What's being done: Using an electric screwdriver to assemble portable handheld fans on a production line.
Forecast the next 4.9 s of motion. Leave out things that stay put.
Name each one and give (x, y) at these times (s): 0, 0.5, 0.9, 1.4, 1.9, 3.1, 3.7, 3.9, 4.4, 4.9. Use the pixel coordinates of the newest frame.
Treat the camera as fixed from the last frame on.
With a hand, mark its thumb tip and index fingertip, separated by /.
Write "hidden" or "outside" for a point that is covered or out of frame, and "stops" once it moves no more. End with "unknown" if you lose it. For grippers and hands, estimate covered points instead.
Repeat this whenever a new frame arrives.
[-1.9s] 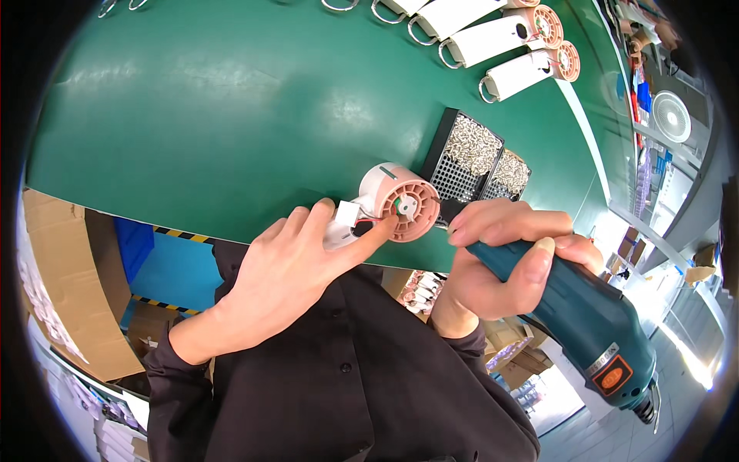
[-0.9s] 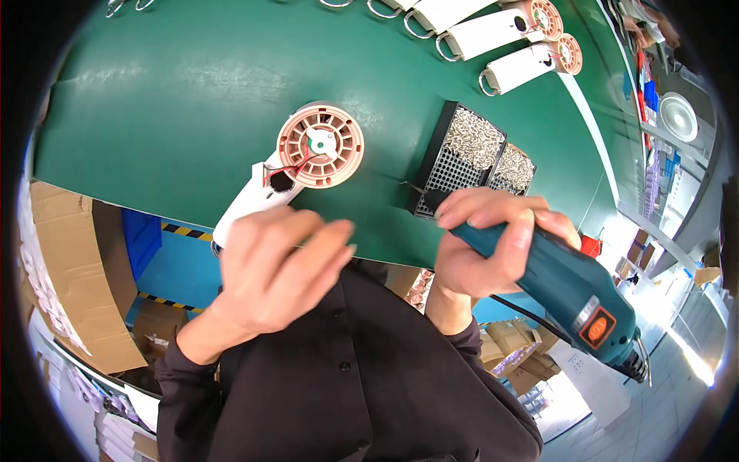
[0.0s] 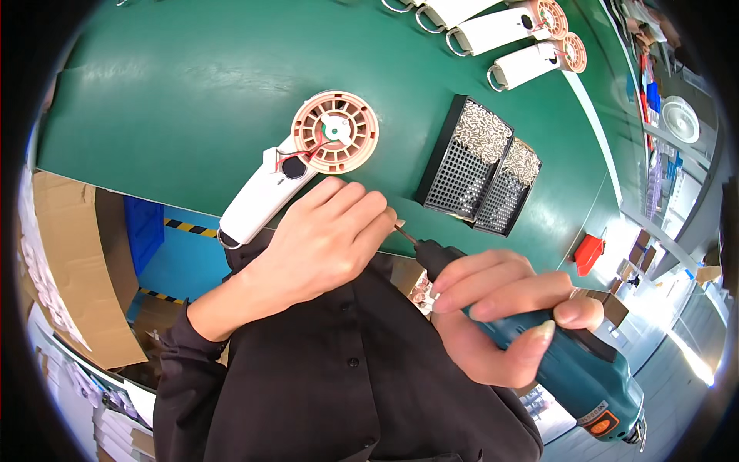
teal electric screwdriver: (543, 344) (545, 345) (557, 346) (561, 322) (564, 284) (557, 267) (542, 279) (541, 282) (538, 281) hidden
white and pink handheld fan: (293, 169) (293, 169) (323, 172) (352, 200) (348, 204) (539, 67) (558, 77) (568, 89) stops
left hand: (377, 230)/(381, 215) (386, 245)/(385, 223) (308, 202)/(354, 158) (326, 225)/(377, 184) (321, 238)/(345, 174) (505, 90)/(516, 46) (546, 95)/(553, 60) (658, 207)/(695, 184) unknown
right hand: (543, 346)/(573, 303) (546, 342)/(572, 295) (584, 362)/(628, 314) (595, 320)/(624, 268) (523, 221)/(547, 198) (566, 236)/(565, 236) (555, 251)/(558, 253) (554, 256)/(557, 255) (554, 245)/(550, 244) (558, 230)/(566, 236)

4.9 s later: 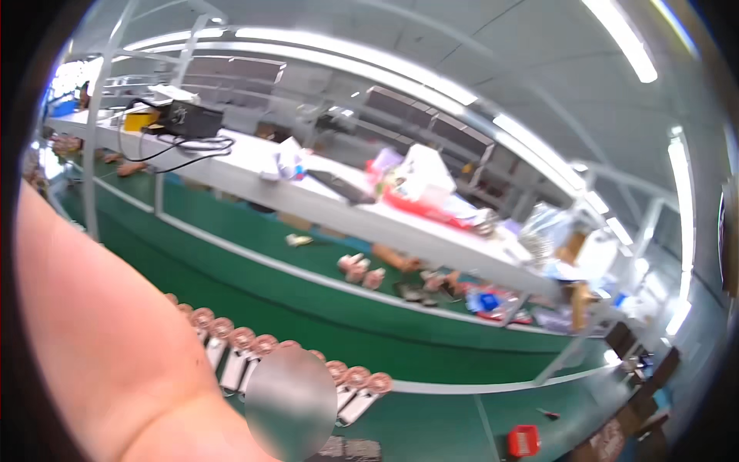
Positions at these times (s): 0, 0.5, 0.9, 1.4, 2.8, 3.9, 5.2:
teal electric screwdriver: hidden hidden hidden hidden outside (394, 448) outside
white and pink handheld fan: hidden hidden hidden (94, 313) (111, 373) (283, 440) (279, 432)
left hand: (399, 210)/(369, 83) (316, 269)/(336, 213) (273, 316)/(288, 283) (216, 384)/(226, 360) (111, 385)/(102, 370) outside/(288, 453) outside/(291, 445)
right hand: (438, 455)/(446, 453) outside outside outside/(276, 458) (366, 459)/(377, 450) (376, 438)/(392, 435) outside

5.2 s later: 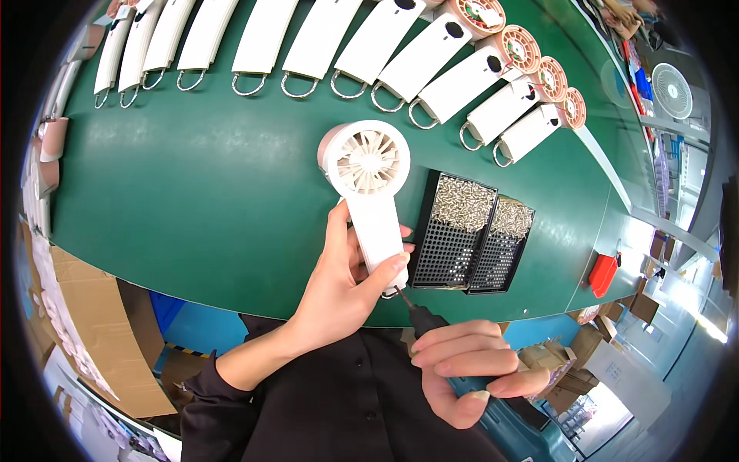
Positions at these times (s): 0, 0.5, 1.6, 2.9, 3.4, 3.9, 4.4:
teal electric screwdriver: (485, 398) (525, 403) (568, 363) (511, 416) (560, 346) (562, 362) (513, 419)
white and pink handheld fan: (372, 206) (370, 213) (355, 272) (352, 277) (360, 275) (353, 287) (342, 294)
left hand: (400, 259)/(375, 200) (385, 259)/(357, 203) (320, 299)/(372, 266) (326, 301)/(381, 268) (329, 298)/(377, 266) (324, 308)/(377, 277) (331, 315)/(382, 283)
right hand: (476, 398)/(504, 374) (524, 408)/(557, 378) (575, 341)/(588, 325) (489, 418)/(544, 392) (557, 315)/(572, 302) (575, 341)/(588, 324) (514, 435)/(558, 386)

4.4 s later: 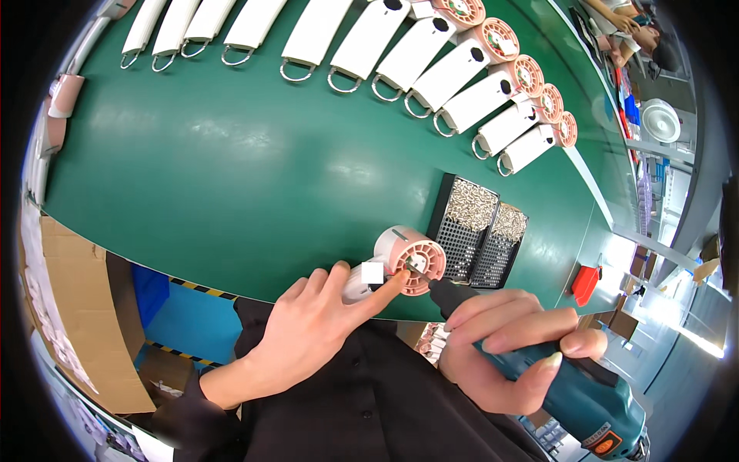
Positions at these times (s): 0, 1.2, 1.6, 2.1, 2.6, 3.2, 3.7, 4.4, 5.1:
teal electric screwdriver: (543, 370) (579, 324) (563, 341) (559, 348) (560, 364) (558, 336) (586, 365) (558, 401) (535, 351)
white and pink handheld fan: (375, 273) (370, 269) (365, 262) (364, 263) (369, 268) (374, 278) (373, 271) (554, 169) (554, 163)
left hand: (342, 305)/(398, 272) (335, 299)/(389, 268) (333, 297)/(382, 263) (331, 299)/(384, 264) (333, 298)/(392, 266) (338, 302)/(364, 262) (340, 302)/(337, 259) (537, 189)/(570, 175) (292, 16)/outside
right hand: (547, 380)/(574, 338) (580, 297)/(589, 295) (559, 314)/(567, 307) (555, 321)/(562, 316) (560, 370)/(590, 339) (529, 300)/(543, 288) (552, 355)/(574, 332) (564, 377)/(576, 369) (536, 329)/(541, 318)

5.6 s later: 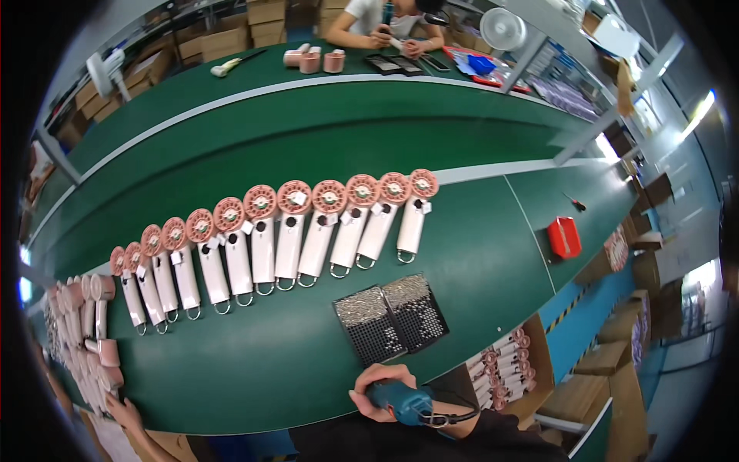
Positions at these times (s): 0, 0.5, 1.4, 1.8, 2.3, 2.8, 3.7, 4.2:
teal electric screwdriver: (395, 400) (381, 403) (463, 356) (452, 350) (444, 354) (450, 353) (456, 362) (397, 401)
white and pink handheld fan: (113, 390) (152, 405) (305, 345) (311, 342) (312, 340) (312, 341) (316, 338) (321, 336)
left hand: (122, 399)/(105, 392) (156, 411)/(139, 398) (327, 365)/(306, 342) (330, 362)/(314, 341) (331, 361)/(316, 342) (331, 361)/(316, 342) (333, 361)/(317, 340) (337, 360)/(320, 340)
right hand: (350, 395)/(362, 383) (337, 393)/(346, 378) (445, 347)/(458, 329) (430, 338)/(445, 323) (422, 343)/(436, 330) (431, 338)/(441, 326) (444, 346)/(455, 329) (389, 409)/(401, 378)

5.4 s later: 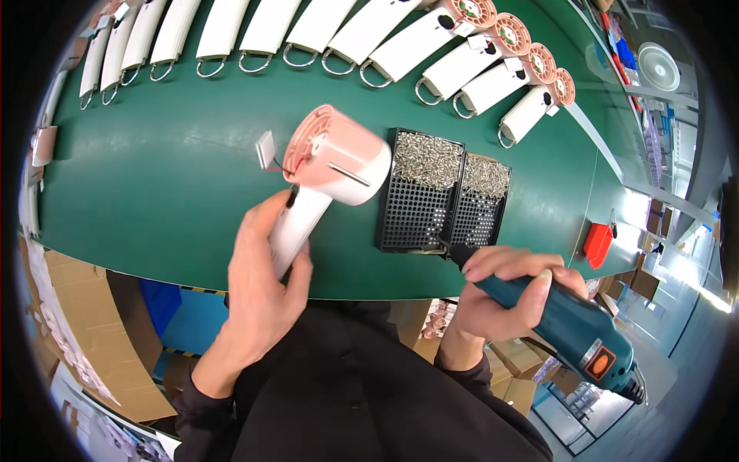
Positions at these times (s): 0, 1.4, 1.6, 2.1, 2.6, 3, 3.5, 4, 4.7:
teal electric screwdriver: (552, 315) (527, 383) (529, 384) (459, 373) (434, 403) (545, 353) (540, 323) (517, 385) (407, 372)
white and pink handheld fan: (309, 199) (323, 248) (326, 248) (325, 247) (326, 248) (316, 244) (312, 244) (324, 259) (331, 261)
left hand: (301, 246)/(280, 193) (292, 288)/(339, 257) (295, 284)/(345, 244) (297, 285)/(345, 241) (301, 283)/(341, 245) (292, 279)/(338, 239) (289, 279)/(334, 235) (295, 290)/(345, 256) (305, 293)/(341, 260)
right hand: (547, 284)/(565, 265) (570, 409)/(599, 358) (571, 411)/(598, 356) (457, 364)/(501, 311) (358, 352)/(434, 333) (550, 349)/(582, 317) (520, 275)/(542, 265) (548, 398)/(589, 351) (380, 346)/(411, 304)

